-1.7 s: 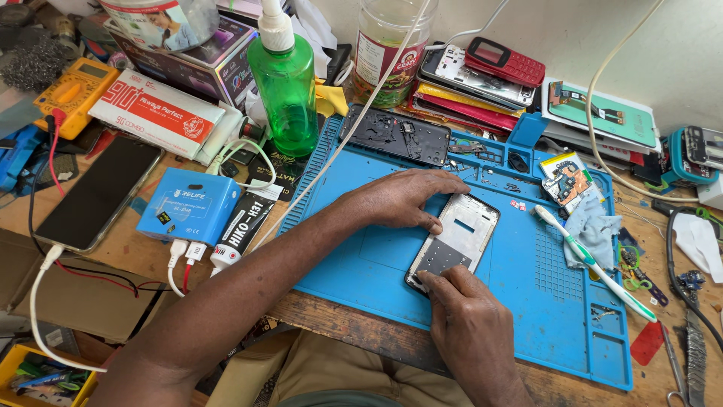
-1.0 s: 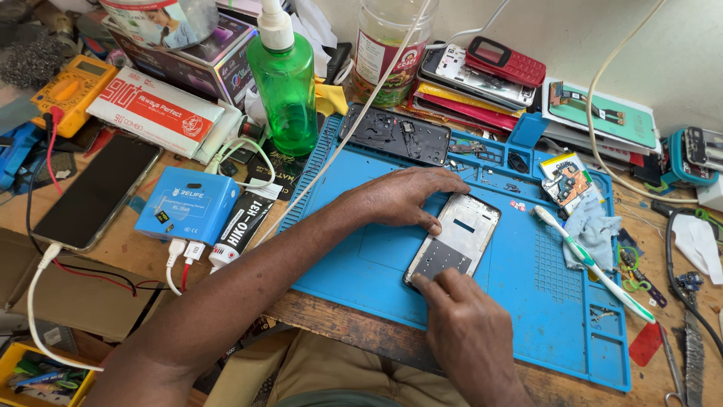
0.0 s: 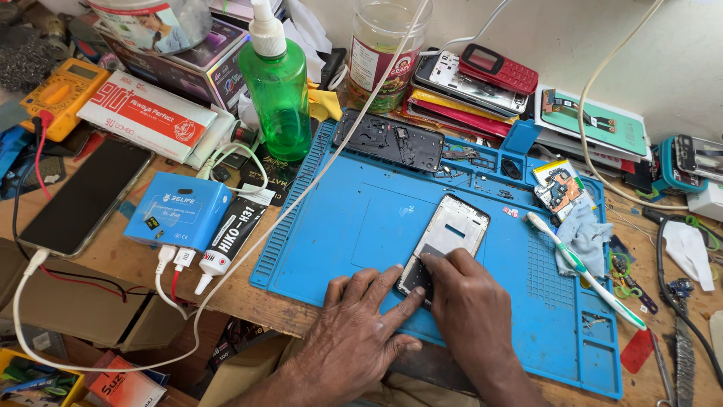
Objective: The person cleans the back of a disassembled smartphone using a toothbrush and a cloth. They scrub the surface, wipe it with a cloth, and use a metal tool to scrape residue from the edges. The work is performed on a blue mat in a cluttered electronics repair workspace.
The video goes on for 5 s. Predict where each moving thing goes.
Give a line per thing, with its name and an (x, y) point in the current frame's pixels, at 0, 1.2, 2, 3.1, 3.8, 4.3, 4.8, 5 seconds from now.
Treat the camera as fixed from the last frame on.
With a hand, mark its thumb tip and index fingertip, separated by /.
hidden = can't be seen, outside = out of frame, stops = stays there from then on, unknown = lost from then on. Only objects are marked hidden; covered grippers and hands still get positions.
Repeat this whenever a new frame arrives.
left hand: (417, 346)/(414, 293) (393, 302)/(396, 262) (402, 315)/(403, 275) (373, 279)/(380, 254) (399, 311)/(404, 276) (399, 311)/(404, 275) (400, 303)/(398, 279) (393, 289)/(382, 287)
right hand: (433, 283)/(423, 265) (439, 282)/(434, 269) (431, 279)/(427, 266) (440, 278)/(434, 268) (435, 271)/(430, 259) (437, 270)/(432, 259) (432, 301)/(421, 289) (439, 293)/(430, 278)

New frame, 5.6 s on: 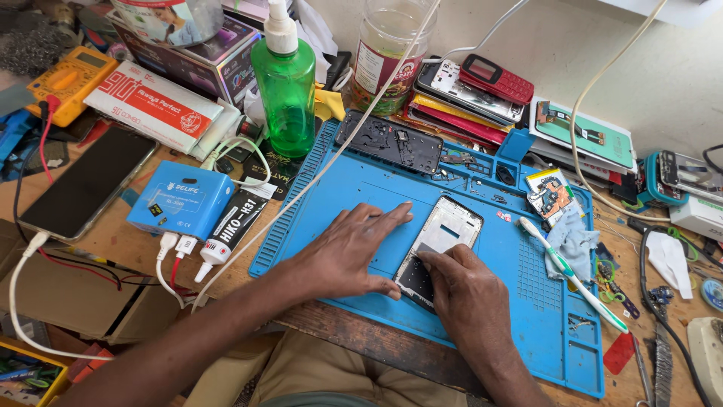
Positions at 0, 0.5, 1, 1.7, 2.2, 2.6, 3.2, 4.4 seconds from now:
left hand: (395, 303)/(407, 206) (383, 304)/(444, 194) (383, 303)/(441, 196) (382, 303)/(439, 201) (384, 302)/(440, 201) (403, 301)/(405, 239) (405, 294)/(405, 233) (393, 273)/(391, 268)
right hand: (428, 265)/(424, 256) (432, 267)/(426, 255) (432, 274)/(422, 261) (429, 280)/(414, 261) (440, 260)/(427, 245) (434, 255)/(428, 243) (429, 255)/(426, 248) (429, 262)/(432, 259)

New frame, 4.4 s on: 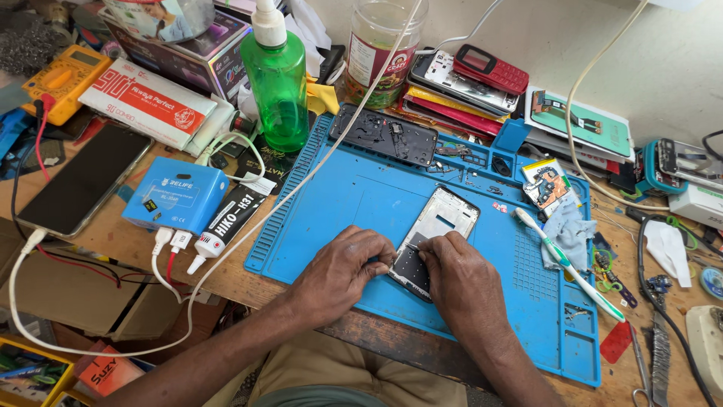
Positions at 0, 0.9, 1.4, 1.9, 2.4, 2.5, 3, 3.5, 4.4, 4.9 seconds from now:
silver and black smartphone frame: (434, 242) (430, 236) (425, 254) (427, 247) (426, 245) (426, 246) (429, 246) (428, 247) (420, 246) (425, 237)
thin metal scraping tool: hidden hidden (425, 239) (429, 226) (441, 209) (445, 198) (450, 192) (450, 194) hidden hidden
bent strip of dark adhesive: hidden hidden hidden hidden hidden hidden hidden (396, 206) (307, 193) (307, 193)
left hand: (387, 267)/(384, 262) (360, 260)/(380, 219) (403, 281)/(413, 189) (404, 282)/(423, 191) (404, 283)/(422, 188) (403, 280)/(423, 185) (416, 266)/(430, 184) (423, 246)/(446, 181) (394, 296)/(403, 222) (396, 288)/(401, 209)
right hand: (423, 255)/(427, 252) (423, 278)/(405, 261) (438, 243)/(433, 237) (438, 234)/(436, 227) (445, 217)/(443, 209) (453, 209)/(452, 202) (456, 204)/(453, 197) (458, 214)/(454, 207) (447, 220)/(436, 211) (425, 261)/(408, 242)

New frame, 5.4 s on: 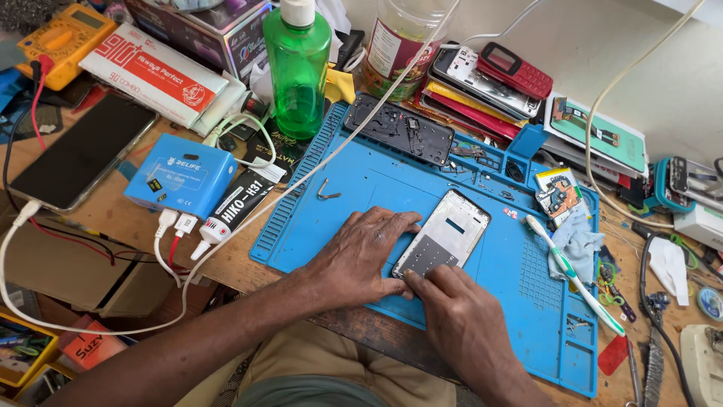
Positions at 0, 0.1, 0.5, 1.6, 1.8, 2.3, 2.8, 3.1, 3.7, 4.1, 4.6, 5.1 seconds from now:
thin metal scraping tool: hidden hidden hidden hidden hidden hidden hidden hidden hidden hidden (508, 294) (486, 281)
left hand: (403, 290)/(417, 218) (408, 296)/(418, 214) (409, 294)/(417, 220) (407, 299)/(416, 220) (408, 300)/(416, 218) (406, 304)/(419, 206) (379, 296)/(451, 194) stops
right hand: (429, 284)/(415, 265) (435, 281)/(423, 262) (437, 282)/(420, 258) (438, 261)/(429, 248) (438, 261)/(430, 248) (440, 262)/(430, 247) (437, 260)/(433, 251) (435, 262)/(431, 251) (437, 263)/(429, 251) (441, 259)/(438, 246) (482, 272)/(481, 249) (453, 272)/(440, 251)

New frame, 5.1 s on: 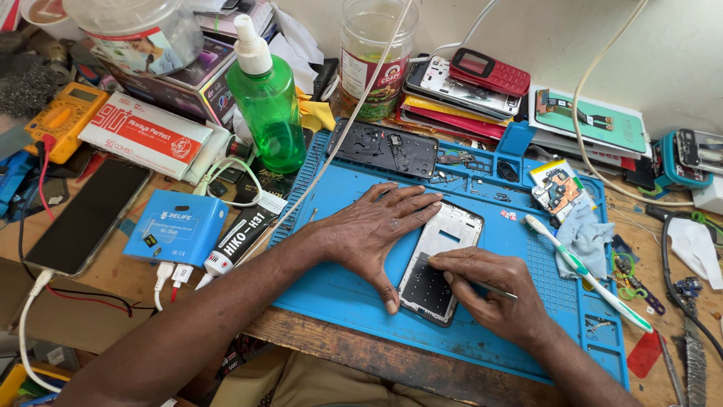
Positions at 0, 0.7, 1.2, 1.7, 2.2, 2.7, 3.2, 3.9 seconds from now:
thin metal scraping tool: (483, 285) (479, 303) (478, 310) (471, 313) (482, 295) (477, 279) (481, 290) (489, 265)
right hand: (450, 280)/(433, 261) (441, 289)/(423, 271) (437, 295)/(418, 276) (437, 301)/(416, 284) (444, 276)/(424, 257) (445, 273)/(429, 254) (444, 272)/(428, 258) (453, 254)/(437, 237)

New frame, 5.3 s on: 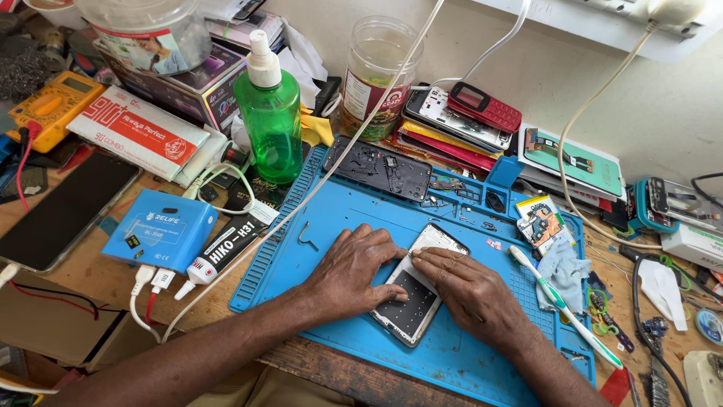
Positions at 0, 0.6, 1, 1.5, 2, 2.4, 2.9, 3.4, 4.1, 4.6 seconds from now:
thin metal scraping tool: (463, 301) (483, 281) (475, 282) (475, 279) (473, 284) (474, 282) (480, 281) (488, 271) (476, 302) (497, 277)
right hand: (432, 286)/(416, 261) (454, 267)/(444, 250) (446, 265)/(437, 248) (448, 265)/(438, 246) (446, 268)/(434, 250) (445, 268)/(435, 247) (447, 265)/(435, 249) (454, 258)/(444, 242) (443, 272)/(430, 250) (463, 264)/(453, 249)

